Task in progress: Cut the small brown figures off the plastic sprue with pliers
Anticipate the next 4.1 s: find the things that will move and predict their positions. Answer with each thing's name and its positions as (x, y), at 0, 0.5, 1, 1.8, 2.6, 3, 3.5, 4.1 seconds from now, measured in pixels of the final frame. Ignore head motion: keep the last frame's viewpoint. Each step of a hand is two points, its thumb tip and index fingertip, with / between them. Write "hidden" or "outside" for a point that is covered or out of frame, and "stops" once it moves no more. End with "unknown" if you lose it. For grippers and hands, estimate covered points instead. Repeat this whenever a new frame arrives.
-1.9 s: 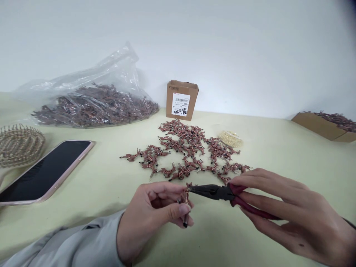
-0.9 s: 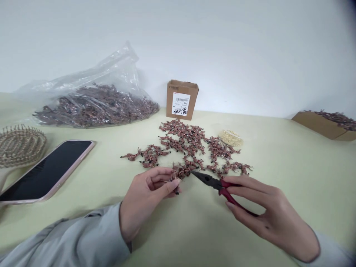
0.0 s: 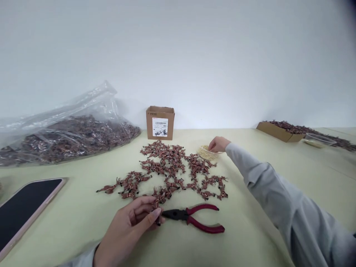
right hand: (207, 146)/(207, 146) (209, 149)/(209, 147) (208, 150)/(208, 148) (209, 143)/(211, 147) (207, 144)/(209, 147) (208, 143)/(210, 145) (207, 140)/(211, 143) (164, 184)/(163, 187)

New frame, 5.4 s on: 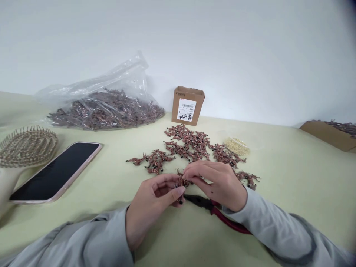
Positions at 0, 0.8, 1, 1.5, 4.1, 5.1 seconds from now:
red-handled needle-nose pliers: (212, 206) (212, 206) (212, 206) (212, 206) (235, 190) (229, 190)
small brown plastic figure: (181, 188) (181, 190) (180, 190) (180, 190) (184, 196) (185, 197)
left hand: (188, 188)/(185, 181) (188, 189)/(185, 183) (188, 190)/(185, 184) (187, 189)/(184, 184) (189, 192)/(187, 185) (191, 195)/(188, 187)
right hand: (192, 176)/(185, 181) (193, 178)/(186, 182) (194, 179)/(186, 184) (192, 178)/(186, 183) (251, 205)/(240, 197) (248, 204)/(236, 197)

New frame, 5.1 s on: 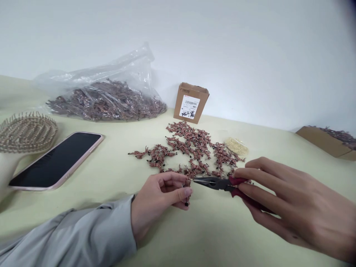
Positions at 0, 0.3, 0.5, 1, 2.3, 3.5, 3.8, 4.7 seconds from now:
red-handled needle-nose pliers: (231, 186) (231, 186) (230, 186) (229, 185) (233, 190) (240, 205) (238, 213) (224, 191)
left hand: (194, 189)/(190, 182) (194, 189)/(191, 183) (194, 189)/(190, 183) (194, 189)/(191, 182) (194, 193)/(190, 187) (186, 194)/(194, 189) (179, 195)/(198, 191) (187, 194)/(186, 190)

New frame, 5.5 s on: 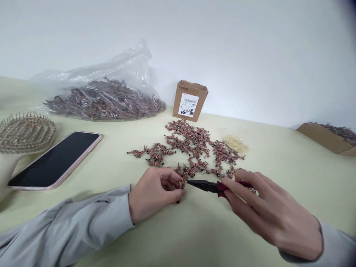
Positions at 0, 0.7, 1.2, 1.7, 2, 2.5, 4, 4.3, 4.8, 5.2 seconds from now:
red-handled needle-nose pliers: (219, 188) (219, 189) (225, 194) (232, 211) (229, 201) (210, 179) (211, 184) stops
small brown plastic figure: (181, 188) (180, 187) (180, 186) (186, 187) (182, 179) (177, 176) (179, 177) (179, 178) (178, 176) (180, 175)
left hand: (185, 191)/(184, 188) (185, 190)/(183, 189) (180, 188)/(188, 185) (167, 200)/(196, 193) (174, 183)/(186, 176) (182, 178)/(178, 174) (178, 182)/(182, 177) (178, 182)/(182, 178) (178, 181)/(182, 177) (184, 178)/(185, 175)
right hand: (235, 203)/(228, 198) (234, 203)/(224, 199) (240, 211)/(235, 211) (246, 223)/(236, 224) (242, 210)/(233, 212) (217, 192)/(213, 185) (219, 196)/(214, 190) (219, 199)/(214, 192) stops

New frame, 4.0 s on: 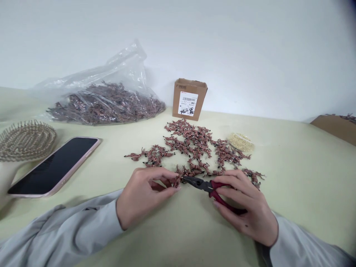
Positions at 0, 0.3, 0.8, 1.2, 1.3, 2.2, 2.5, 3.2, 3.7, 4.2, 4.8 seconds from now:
red-handled needle-nose pliers: (212, 188) (212, 190) (211, 193) (212, 192) (211, 193) (216, 202) (214, 197) (215, 190) (215, 191) (216, 200) (216, 188)
left hand: (175, 187)/(180, 181) (175, 188)/(180, 182) (175, 186)/(179, 182) (181, 183)/(182, 180) (180, 185)/(182, 181) (177, 184)/(186, 185) (180, 187)/(182, 180) (180, 185)/(180, 178) (179, 186)/(179, 178) (179, 189)/(183, 193) (182, 186)/(181, 179)
right hand: (221, 202)/(215, 195) (220, 205)/(214, 198) (219, 208)/(212, 202) (220, 208)/(213, 200) (220, 209)/(212, 203) (225, 212)/(219, 209) (223, 215)/(218, 210) (221, 202)/(220, 196) (224, 202)/(220, 196) (223, 214)/(218, 211) (226, 201)/(221, 194)

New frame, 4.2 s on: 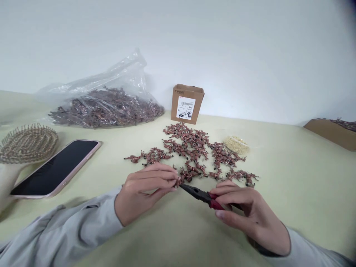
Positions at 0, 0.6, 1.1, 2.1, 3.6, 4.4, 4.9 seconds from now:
red-handled needle-nose pliers: (211, 200) (212, 189) (213, 189) (212, 190) (213, 191) (211, 199) (213, 191)
small brown plastic figure: (179, 182) (177, 182) (175, 186) (174, 188) (176, 186) (177, 185) (176, 182)
left hand: (176, 189)/(181, 193) (179, 186)/(179, 180) (178, 185)/(180, 184) (180, 188)/(179, 188) (179, 186)/(179, 183) (177, 196)/(179, 192) (178, 185)/(178, 182)
right hand: (218, 212)/(213, 210) (221, 201)/(216, 194) (220, 199)/(218, 192) (220, 199)/(216, 196) (223, 203)/(218, 198) (219, 212)/(216, 208) (224, 204)/(216, 199)

